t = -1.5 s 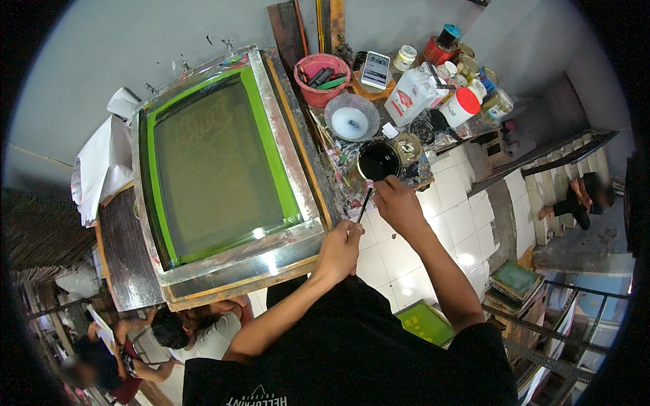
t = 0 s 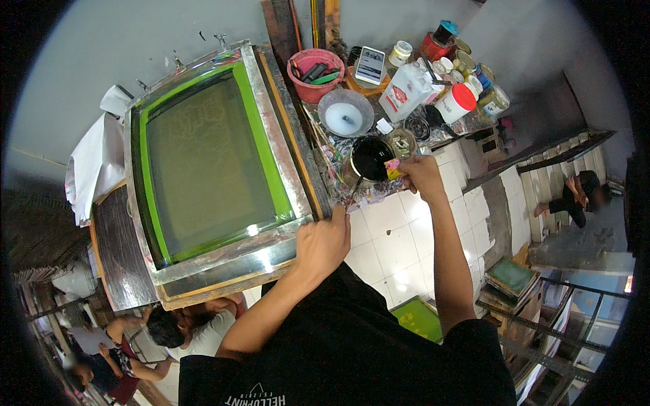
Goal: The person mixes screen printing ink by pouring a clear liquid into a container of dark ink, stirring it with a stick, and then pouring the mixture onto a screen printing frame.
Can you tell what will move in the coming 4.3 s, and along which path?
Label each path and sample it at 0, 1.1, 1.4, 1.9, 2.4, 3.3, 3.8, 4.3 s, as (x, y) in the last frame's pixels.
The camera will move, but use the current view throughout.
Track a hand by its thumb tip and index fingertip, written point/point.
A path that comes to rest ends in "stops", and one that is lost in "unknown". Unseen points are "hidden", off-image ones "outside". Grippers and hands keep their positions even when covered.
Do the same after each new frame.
thin ink-coated stirring stick: (352, 195) (353, 206) (361, 194) (353, 206) (356, 206) (340, 205) (329, 201) (321, 192)
small yellow and pink card: (393, 168) (374, 176) (379, 179) (368, 175) (372, 172) (380, 166) (373, 162) (372, 163)
left hand: (347, 219)/(337, 221) (345, 242)/(335, 241) (359, 213)/(349, 216) (346, 234)/(337, 243) (348, 221)/(358, 236) (303, 237)/(316, 258) (294, 241)/(301, 263) (289, 237)/(289, 260)
right hand: (400, 165)/(403, 172) (382, 171)/(382, 171) (386, 183)/(380, 175) (377, 173)/(378, 170) (369, 191)/(370, 187) (391, 169)/(384, 166) (385, 169)/(387, 158) (383, 171)/(379, 164)

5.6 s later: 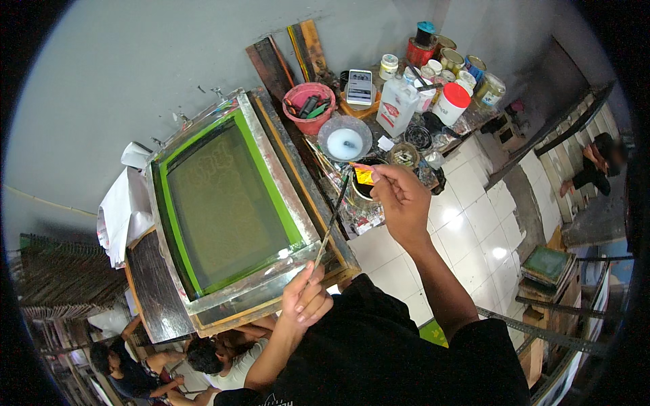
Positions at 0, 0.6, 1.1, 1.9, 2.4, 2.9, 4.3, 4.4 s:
thin ink-coated stirring stick: (332, 220) (335, 220) (325, 210) (334, 227) (330, 224) (314, 227) (308, 195) (311, 185)
small yellow and pink card: (364, 175) (362, 182) (350, 207) (359, 188) (366, 199) hidden (414, 197) (410, 204)
left hand: (306, 263)/(309, 281) (312, 259)/(327, 279) (317, 257)/(324, 273) (313, 269)/(323, 285) (320, 264)/(319, 273) (302, 270)/(305, 280) (303, 219)/(295, 220) (309, 203)/(304, 202)
right hand: (376, 181)/(375, 171) (374, 189)/(369, 177) (363, 209)/(361, 199) (370, 185)/(367, 180) (373, 203)/(370, 198) (387, 201)/(382, 192) (422, 198)/(422, 198) (418, 203)/(419, 203)

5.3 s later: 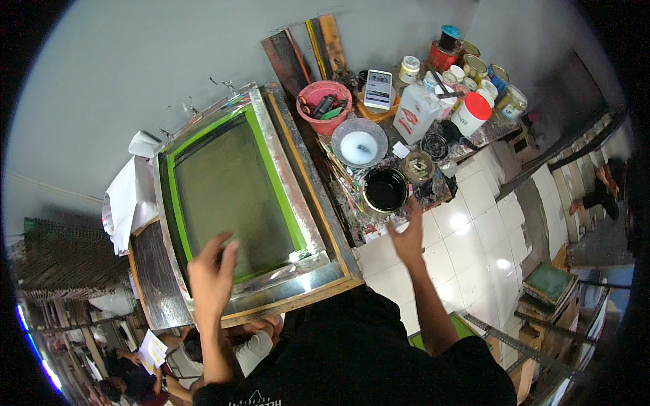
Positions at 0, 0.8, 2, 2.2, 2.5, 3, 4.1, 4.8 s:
metal can of black ink: (384, 190) (392, 187) (147, 147) (149, 142) (150, 138) (150, 135) (176, 105) (203, 85)
left hand: (235, 245)/(230, 239) (200, 317)/(191, 314) (227, 310)/(199, 294) (231, 313)/(204, 297) (231, 313)/(205, 298) (227, 313)/(204, 298) (224, 312)/(202, 296) (216, 313)/(202, 298)
right hand: (388, 222)/(412, 196) (393, 209)/(423, 168) (181, 145)/(172, 94) (181, 141)/(171, 96) (180, 137)/(170, 95) (178, 134)/(167, 92) (208, 103)/(198, 62) (238, 82)/(230, 40)

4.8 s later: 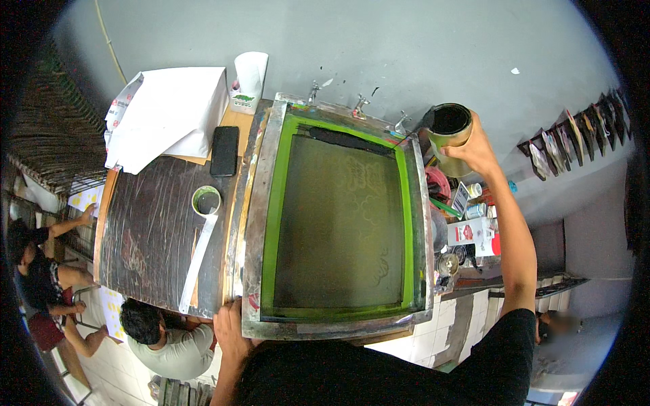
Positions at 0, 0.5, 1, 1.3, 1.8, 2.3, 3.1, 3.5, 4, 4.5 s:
metal can of black ink: (450, 137) (437, 127) (397, 106) (376, 95) (376, 91) (419, 114) (447, 134) (426, 121) (415, 118) (438, 138)
right hand: (445, 148)/(460, 110) (432, 139)/(447, 99) (392, 121)/(407, 74) (369, 112)/(385, 63) (368, 109)/(383, 58) (413, 127)/(426, 83) (443, 144)/(457, 106) (420, 133)/(435, 90) (411, 126)/(426, 89) (436, 143)/(448, 112)

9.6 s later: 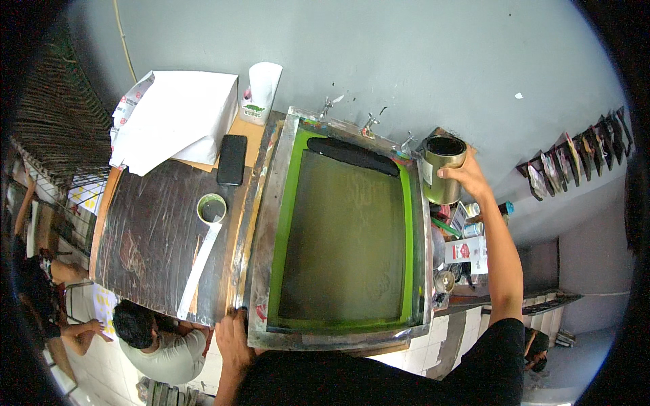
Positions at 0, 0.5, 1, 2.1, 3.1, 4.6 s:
metal can of black ink: (443, 170) (445, 161) (446, 154) (461, 160) (438, 292) (432, 292)
left hand: (273, 340)/(239, 310) (275, 340)/(240, 311) (275, 340)/(242, 311) (271, 341)/(238, 310) (224, 325)/(206, 305) (204, 327)/(183, 306)
right hand: (441, 172)/(449, 143) (448, 164)/(454, 143) (454, 160)/(458, 142) (480, 172)/(480, 154) (425, 297)/(449, 288) (470, 204)/(477, 208)

